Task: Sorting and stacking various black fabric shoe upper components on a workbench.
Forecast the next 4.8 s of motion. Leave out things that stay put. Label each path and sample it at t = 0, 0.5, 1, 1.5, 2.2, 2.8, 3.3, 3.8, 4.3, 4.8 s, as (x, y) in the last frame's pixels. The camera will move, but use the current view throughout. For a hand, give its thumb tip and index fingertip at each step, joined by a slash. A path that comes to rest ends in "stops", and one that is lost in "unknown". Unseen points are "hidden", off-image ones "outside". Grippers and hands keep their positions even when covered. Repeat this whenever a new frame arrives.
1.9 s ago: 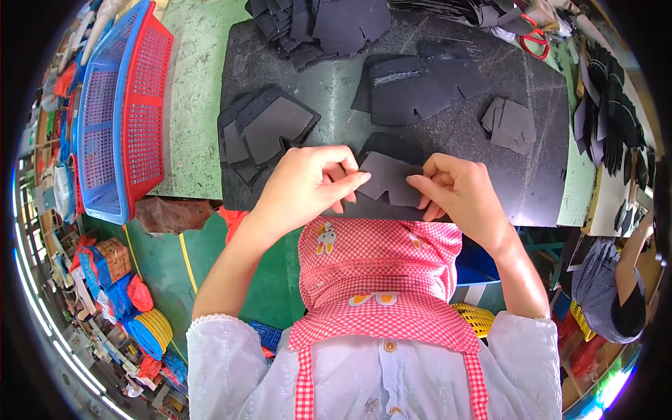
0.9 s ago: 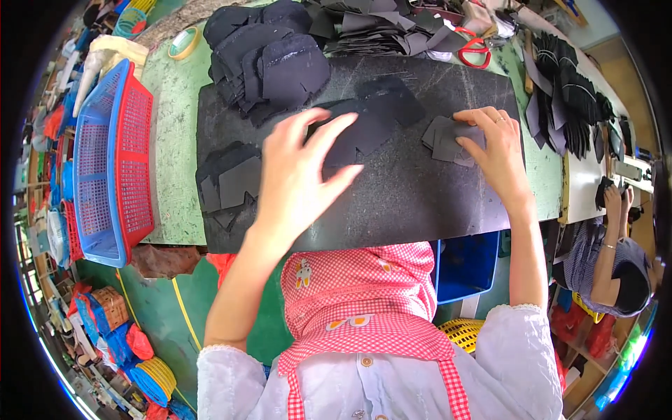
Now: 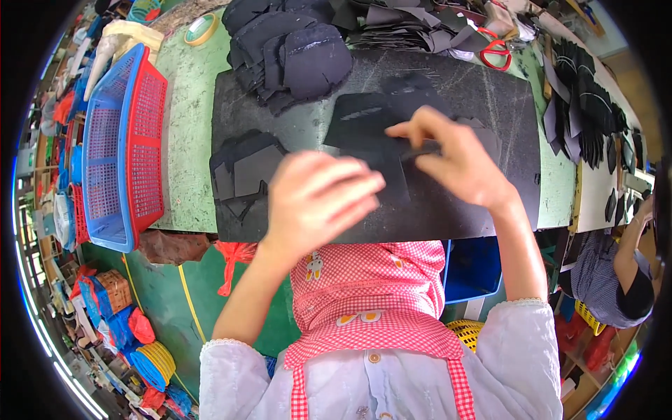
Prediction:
grey notched fabric piece: (422, 153) (392, 215) (395, 217) (259, 177) stops
black notched fabric piece: (378, 176) (396, 198) (396, 200) (250, 157) stops
grey notched fabric piece: hidden (473, 144) (473, 144) (473, 144) (467, 143) (475, 166) (462, 153) (413, 173) (377, 204) (379, 213)
black notched fabric piece: (362, 121) (362, 121) (362, 121) (362, 121) (378, 119) (368, 93) (390, 112) (370, 203) (380, 186) (378, 196)
left hand: (360, 202)/(363, 174) (370, 215)/(359, 222) (365, 219)/(358, 216) (347, 223)/(342, 164) (376, 144)/(382, 117) (354, 88)/(345, 93) (374, 112)/(363, 112) (381, 217)/(367, 198) (358, 204)/(344, 214) (349, 211)/(361, 157)
right hand: (416, 150)/(420, 139) (414, 218)/(421, 220) (422, 226)/(430, 215) (468, 161)/(474, 148) (488, 168)/(493, 158) (481, 160)/(486, 154) (461, 170)/(467, 157) (410, 173)/(408, 163) (397, 208)/(406, 216) (401, 210)/(403, 182)

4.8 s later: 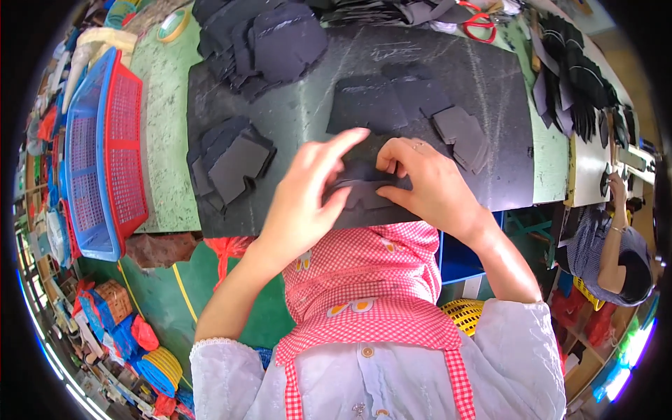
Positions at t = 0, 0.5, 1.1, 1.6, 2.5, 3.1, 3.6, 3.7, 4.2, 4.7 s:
grey notched fabric piece: (366, 194) (243, 165) (243, 165) (243, 165) (243, 165) hidden hidden hidden hidden hidden
black notched fabric piece: (364, 176) (243, 144) (243, 144) (243, 144) (243, 144) hidden hidden hidden hidden hidden
grey notched fabric piece: (461, 133) (466, 134) (487, 153) (360, 164) (364, 177) (238, 151) stops
black notched fabric piece: (366, 105) (358, 108) (357, 152) (355, 141) (360, 160) (225, 136) stops
grey notched fabric piece: hidden hidden hidden (464, 129) (464, 129) (464, 129) (473, 138) (467, 134) (440, 146) (367, 171)
black notched fabric piece: (417, 90) (417, 90) (417, 90) (417, 90) (417, 90) (386, 135) (371, 157) (349, 159) stops
left hand: (335, 194)/(344, 137) (377, 144)/(382, 97) (384, 176)/(399, 137) (339, 161)/(326, 172) (333, 179)/(356, 135) (373, 188)/(385, 165) (399, 172)/(422, 150) (418, 165)/(444, 128) (421, 161)/(405, 148) (351, 178)/(336, 194)
right hand: (389, 191)/(390, 161) (467, 135)/(472, 116) (487, 161)/(494, 147) (381, 160)/(392, 164) (388, 162)/(393, 140) (468, 134)/(469, 109) (467, 137)/(474, 120) (468, 139)/(474, 124) (438, 146)/(440, 139) (390, 167)/(402, 174)

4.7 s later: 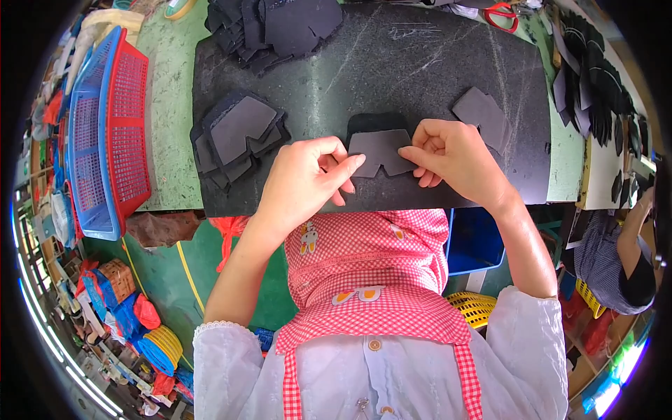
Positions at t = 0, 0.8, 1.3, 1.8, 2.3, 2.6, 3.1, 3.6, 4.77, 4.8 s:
grey notched fabric piece: (380, 152) (243, 129) (190, 124) (190, 124) (190, 124) (190, 124) (190, 124) (190, 124) hidden hidden
black notched fabric piece: (378, 132) (239, 109) (182, 109) (182, 109) (182, 109) (182, 109) (182, 109) (182, 109) hidden hidden
small stack of black fabric pieces: (301, 21) (301, 21) (304, 13) (352, 80) (351, 80) (357, 77) (357, 77) (357, 77) (360, 70) (361, 69)
grey notched fabric piece: (481, 115) (481, 115) (481, 106) (480, 106) (385, 104) (405, 87) (351, 159) (349, 157) (219, 125) (219, 125)
black notched fabric piece: hidden hidden hidden hidden (333, 38) (358, 141) (353, 136) (350, 135) (217, 103) (217, 103)
grey notched fabric piece: hidden hidden hidden hidden hidden hidden (484, 112) (484, 112) (418, 133) (418, 132)
black notched fabric piece: hidden hidden hidden hidden hidden hidden hidden hidden (330, 31) (319, 44)
left hand: (362, 160)/(345, 176) (245, 149)/(241, 110) (293, 22)/outside (350, 102)/(356, 63) (300, 38)/(307, 37) (362, 174)/(353, 163) (330, 164)/(317, 176) (322, 155)/(336, 117) (340, 57)/(334, 44) (323, 62)/(314, 45)
right hand: (404, 151)/(415, 159) (484, 118)/(486, 92) (481, 110)/(493, 94) (490, 132)/(499, 120) (388, 96)/(383, 75) (399, 88)/(401, 83) (379, 150)/(388, 155) (380, 156)/(394, 129) (419, 140)/(428, 125) (418, 137)/(423, 120)

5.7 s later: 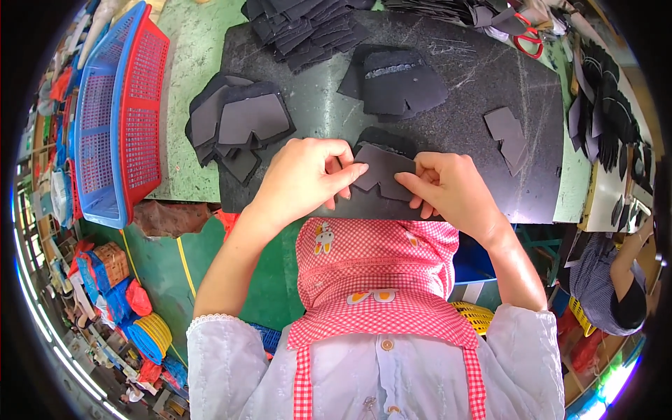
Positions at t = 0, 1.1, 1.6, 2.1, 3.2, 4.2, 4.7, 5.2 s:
small stack of black fabric pieces: (399, 82) (410, 77) (393, 72) (420, 78) (420, 78) (420, 78) (439, 78) (433, 80)
grey notched fabric piece: (382, 171) (246, 130) (246, 130) (246, 130) (246, 130) hidden hidden hidden
grey notched fabric piece: (505, 134) (498, 128) (428, 102) (463, 135) (373, 174) (271, 120) (256, 121) (256, 121)
black notched fabric piece: hidden hidden (327, 30) (408, 105) (376, 149) (264, 97) (252, 99) (252, 99)
grey notched fabric piece: hidden hidden hidden hidden (465, 120) (467, 128) (531, 154) (497, 141)
black notched fabric piece: hidden hidden hidden hidden hidden hidden (444, 87) (388, 159)
left hand: (363, 169)/(346, 180) (415, 95)/(415, 80) (335, 47)/(328, 43) (425, 124)/(427, 92) (356, 166)/(334, 176) (235, 123)/(245, 78) (433, 101)/(436, 89) (386, 188)/(394, 170)
right hand: (401, 178)/(419, 191) (509, 141)/(519, 134) (446, 126)/(457, 116) (479, 138)/(493, 134) (401, 171)/(405, 176) (473, 145)/(489, 129) (523, 147)/(521, 133) (497, 135)/(485, 118)

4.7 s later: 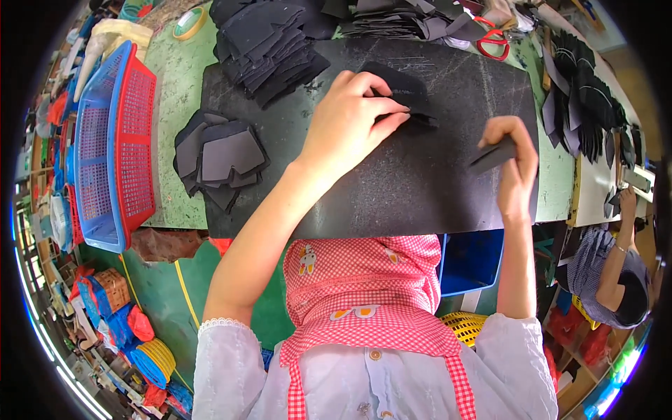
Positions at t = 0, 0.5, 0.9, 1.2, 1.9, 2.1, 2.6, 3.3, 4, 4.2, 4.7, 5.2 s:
grey notched fabric piece: (491, 157) (455, 150) (352, 157) (355, 186) (354, 192) (356, 194) (229, 155) (229, 155) (229, 155) (229, 155) hidden hidden
black notched fabric piece: (404, 105) (354, 181) (351, 171) (348, 162) (352, 172) (356, 173) (222, 134) (222, 134) (222, 134) (222, 134) hidden hidden
grey notched fabric piece: hidden hidden (398, 184) (405, 211) (395, 218) (408, 212) (444, 194) (394, 176) (373, 185) (368, 186) (228, 176) (228, 176)
black notched fabric piece: hidden hidden hidden hidden hidden hidden hidden (360, 182) (373, 164) (368, 165) (225, 153) (225, 153)
large stack of grey fabric pieces: (399, 19) (399, 19) (399, 19) (399, 19) (399, 19) (399, 19) (399, 19) (399, 19) (399, 19) (399, 19) (394, 2) (486, 51)
left hand: (394, 121)/(396, 108) (353, 208)/(358, 191) (333, 158)/(343, 149) (352, 183)/(350, 187) (331, 205)/(320, 201) (327, 195)/(344, 145) (398, 123)/(399, 96) (381, 197)/(366, 182) (353, 193)/(334, 202) (345, 182)/(345, 157) (336, 137)/(350, 108) (358, 145)/(374, 125)
right hand: (489, 151)/(484, 138) (459, 144)/(446, 129) (420, 175)/(412, 141) (379, 192)/(392, 193) (376, 196)/(394, 195) (377, 193)/(400, 189) (431, 166)/(431, 159) (390, 129)/(389, 122) (389, 180)/(403, 183) (395, 179)/(406, 160) (415, 1)/outside (526, 81)/(510, 58)

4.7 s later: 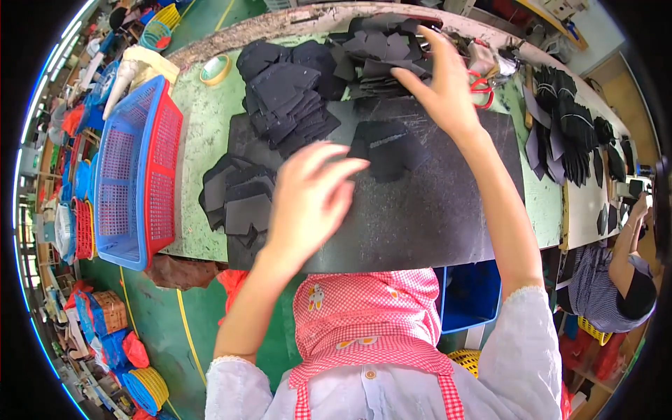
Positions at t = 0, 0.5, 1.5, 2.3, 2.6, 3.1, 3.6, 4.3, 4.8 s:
small stack of black fabric pieces: (386, 149) (386, 149) (386, 149) (364, 173) (366, 174) (357, 179) stops
large stack of grey fabric pieces: (391, 68) (470, 103) stops
small stack of grey fabric pieces: hidden hidden (448, 180) (444, 155) (447, 160) stops
grey notched fabric piece: hidden hidden hidden hidden (459, 161) (443, 206) (399, 221) (368, 248) (333, 233)
black notched fabric piece: hidden hidden hidden hidden (356, 162) (354, 155) (362, 241) (367, 231) (326, 217)
left hand: (344, 187)/(356, 164) (362, 194)/(375, 177) (442, 183)/(437, 148) (360, 199)/(366, 184) (352, 170)/(350, 167) (335, 150)/(331, 149) (362, 244)/(359, 230) (349, 253)/(337, 257) (312, 229)/(309, 194)
right hand: (407, 67)/(418, 41) (506, 124)/(490, 107) (503, 128)/(490, 97) (455, 167)/(458, 151) (459, 164)/(462, 151) (439, 211)/(446, 201) (389, 213)/(392, 206) (382, 245)/(395, 244) (416, 206)/(413, 183)

